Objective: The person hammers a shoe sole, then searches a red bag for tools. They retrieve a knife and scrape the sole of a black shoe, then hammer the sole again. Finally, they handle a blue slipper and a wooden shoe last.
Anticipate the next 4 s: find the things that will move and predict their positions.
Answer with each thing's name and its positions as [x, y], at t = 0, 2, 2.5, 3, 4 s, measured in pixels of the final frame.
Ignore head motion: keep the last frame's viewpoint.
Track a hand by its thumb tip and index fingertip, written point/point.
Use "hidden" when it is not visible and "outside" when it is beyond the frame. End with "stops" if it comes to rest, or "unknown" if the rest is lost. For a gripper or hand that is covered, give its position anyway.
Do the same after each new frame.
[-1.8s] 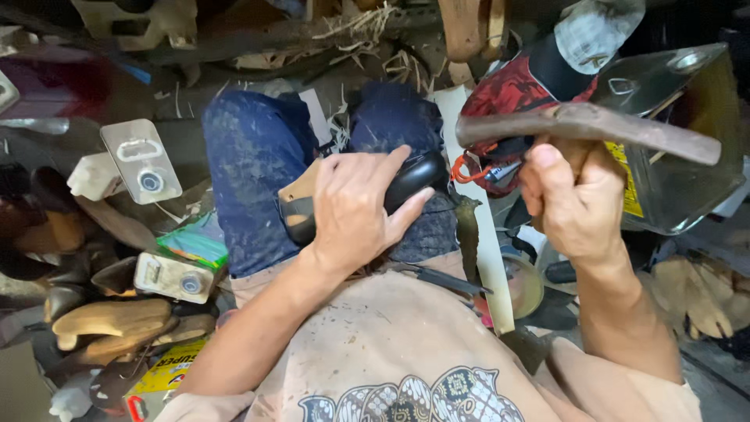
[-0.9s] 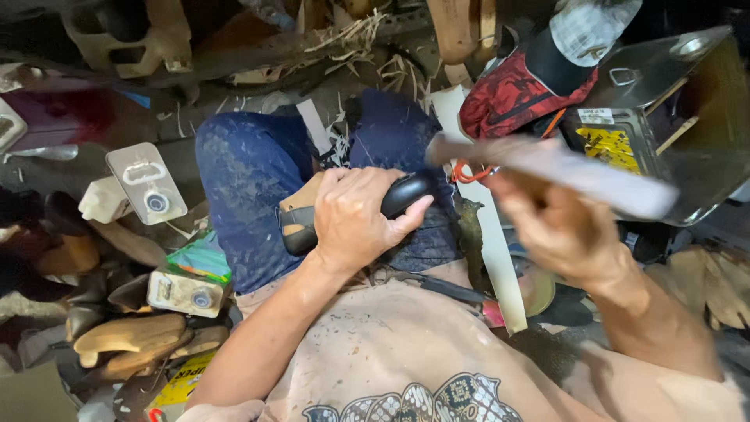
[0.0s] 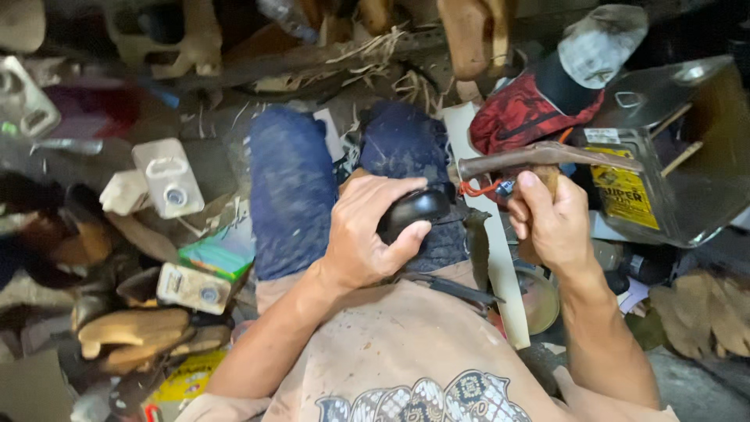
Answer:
wooden-handled cobbler's hammer: [543, 162] hidden hidden hidden [325, 254]
black shoe on a wooden last: [401, 211] [372, 204] [354, 217] [332, 234] [266, 265]
left hand: [432, 233]/[424, 191] [374, 215]/[378, 194] unknown

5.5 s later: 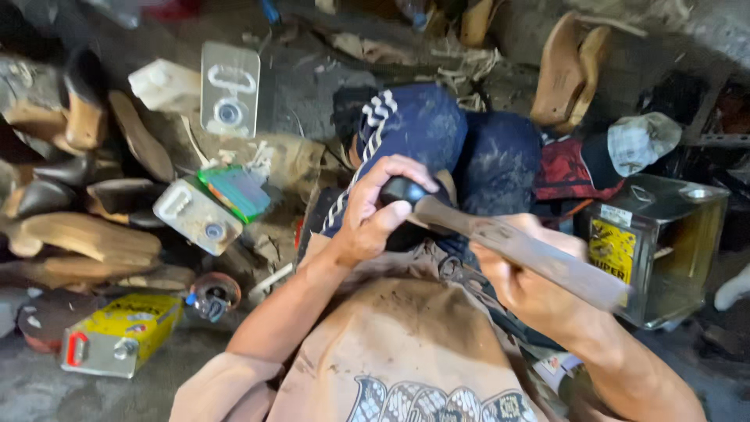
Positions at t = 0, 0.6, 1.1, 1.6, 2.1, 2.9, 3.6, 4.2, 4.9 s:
wooden-handled cobbler's hammer: [504, 240] [728, 19] [717, 14] stops
black shoe on a wooden last: [407, 205] [369, 187] [346, 136] [411, 177] [417, 193] [348, 139] [429, 194] [410, 181] [332, 181]
metal pincers with dark handles: [475, 285] [475, 285] [475, 285] [496, 268] [448, 254] [718, 113] [503, 262] [465, 223] outside
left hand: [405, 201]/[424, 180] [345, 167]/[336, 128] [286, 74]/[280, 65] [347, 110]/[380, 87] [361, 145]/[420, 108] [216, 71]/[294, 48] [377, 170]/[446, 119] [364, 139]/[411, 93] [317, 187]/[301, 119]
right hand: [505, 248]/[498, 240] [701, 28]/[724, 5] [500, 268]/[510, 268] [481, 297]/[483, 295] [455, 271]/[440, 260] [686, 104]/[669, 96] [517, 280]/[483, 265] [482, 250]/[470, 245] outside

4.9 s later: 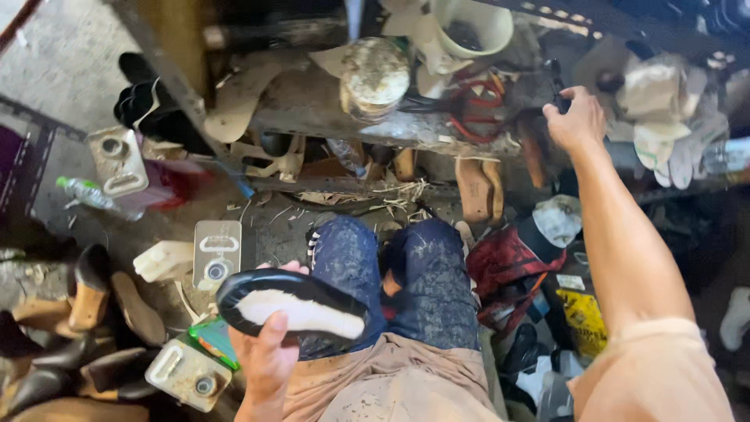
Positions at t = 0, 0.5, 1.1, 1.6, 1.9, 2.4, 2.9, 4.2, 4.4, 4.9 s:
black shoe on a wooden last: [293, 308] [409, 332] outside outside hidden hidden hidden hidden hidden hidden
metal pincers with dark handles: [559, 91] [571, 120] stops
grey and black cap: [551, 226] [551, 226] [551, 226] [551, 226] [551, 226] [551, 226] [551, 226] [614, 245] outside hidden
red camouflage bag: [506, 267] [506, 267] [506, 267] [506, 267] [506, 267] [506, 267] [506, 267] [506, 267] [506, 267] [523, 267]
left hand: [281, 315]/[267, 269] [416, 320]/[420, 268] [402, 270]/[400, 250] [395, 269]/[397, 258] [396, 277]/[401, 261] [380, 289]/[385, 273] [362, 269]/[343, 238] [366, 256]/[339, 220] [364, 256]/[343, 219] [369, 258]/[347, 224]
right hand: [549, 106]/[563, 95] [436, 328]/[402, 340] outside outside unknown

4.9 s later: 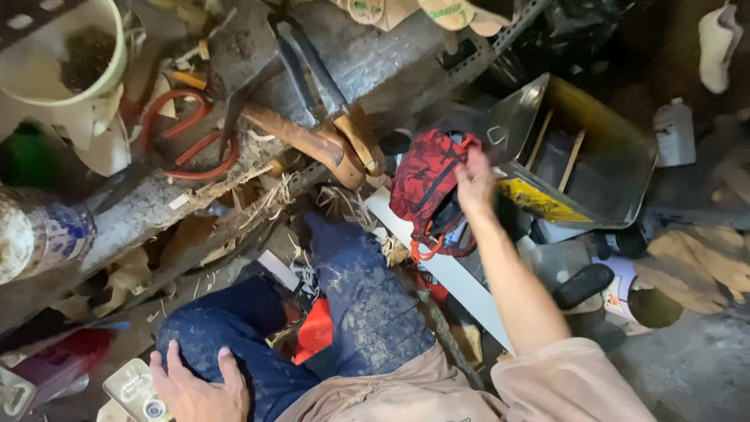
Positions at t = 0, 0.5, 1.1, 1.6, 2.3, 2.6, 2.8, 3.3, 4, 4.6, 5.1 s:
red camouflage bag: [434, 185] [436, 184] outside outside [259, 396] [282, 370] [264, 367] [253, 354] [258, 357] [261, 354] [253, 365]
left hand: [225, 351]/[171, 344] [224, 347]/[173, 338] outside outside outside outside/[194, 398] [228, 399]/[162, 382] outside/[234, 405] outside/[173, 403] outside/[182, 396] outside/[208, 403]
right hand: [460, 165]/[472, 148] [445, 188]/[449, 190] outside outside outside outside [274, 360]/[286, 344] [266, 377]/[247, 374] [270, 408]/[264, 390] [261, 368]/[240, 351] [298, 390]/[299, 384]

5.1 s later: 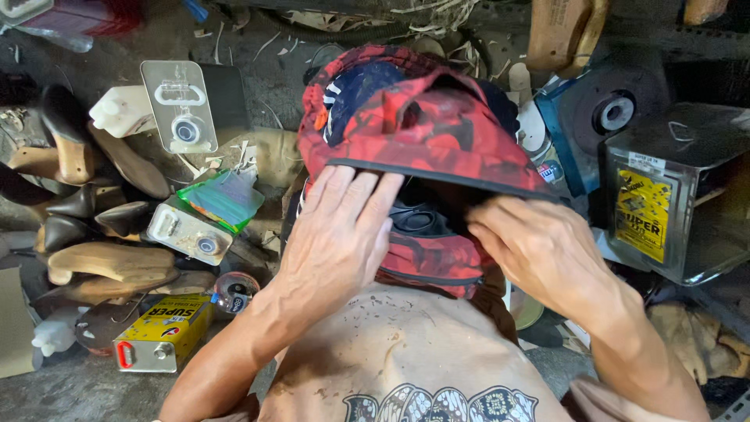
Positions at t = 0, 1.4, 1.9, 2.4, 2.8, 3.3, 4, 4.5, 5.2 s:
red camouflage bag: [416, 170] [428, 184] [428, 198] [431, 197] [441, 205] [453, 170] [457, 157] [449, 166] [442, 181]
brown leather wallet: hidden hidden hidden hidden hidden [467, 185] [457, 179] [456, 193] [441, 246]
left hand: [384, 224]/[398, 174] [410, 314]/[396, 296] [406, 313]/[385, 302] [412, 315]/[393, 301] [420, 305]/[399, 282] [448, 268]/[420, 228] [451, 251]/[434, 208] [442, 249]/[454, 173] [421, 271]/[444, 179]
right hand: [474, 228]/[476, 224] [446, 237]/[443, 244] [427, 233]/[414, 201] [445, 183]/[446, 146] [482, 287]/[509, 293] [513, 161]/[540, 174] [494, 178]/[493, 161] [482, 199]/[480, 197] [471, 266]/[456, 252]

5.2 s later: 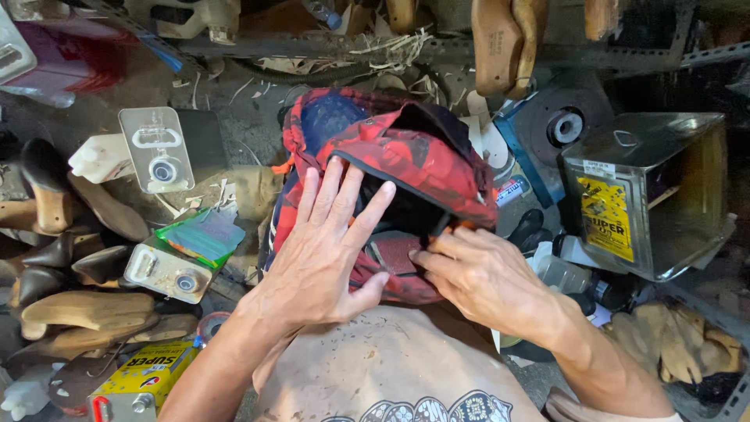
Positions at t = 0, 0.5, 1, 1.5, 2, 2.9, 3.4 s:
red camouflage bag: [393, 193] [400, 171] [400, 175] [394, 187] [393, 183] [390, 205] [394, 214]
brown leather wallet: [396, 252] [414, 205] [415, 207] [416, 246] [416, 246] [391, 273] hidden
left hand: [382, 280]/[390, 190] [367, 224]/[402, 145] [399, 284]/[403, 229] [407, 287]/[385, 247] [395, 277]/[389, 246] [355, 330]/[364, 297] [378, 361]/[383, 342]
right hand: [429, 271]/[415, 260] [443, 204]/[458, 179] [437, 210]/[450, 221] [455, 212]/[471, 226] [433, 196]/[453, 202] [409, 265]/[404, 249] [411, 266]/[412, 254]

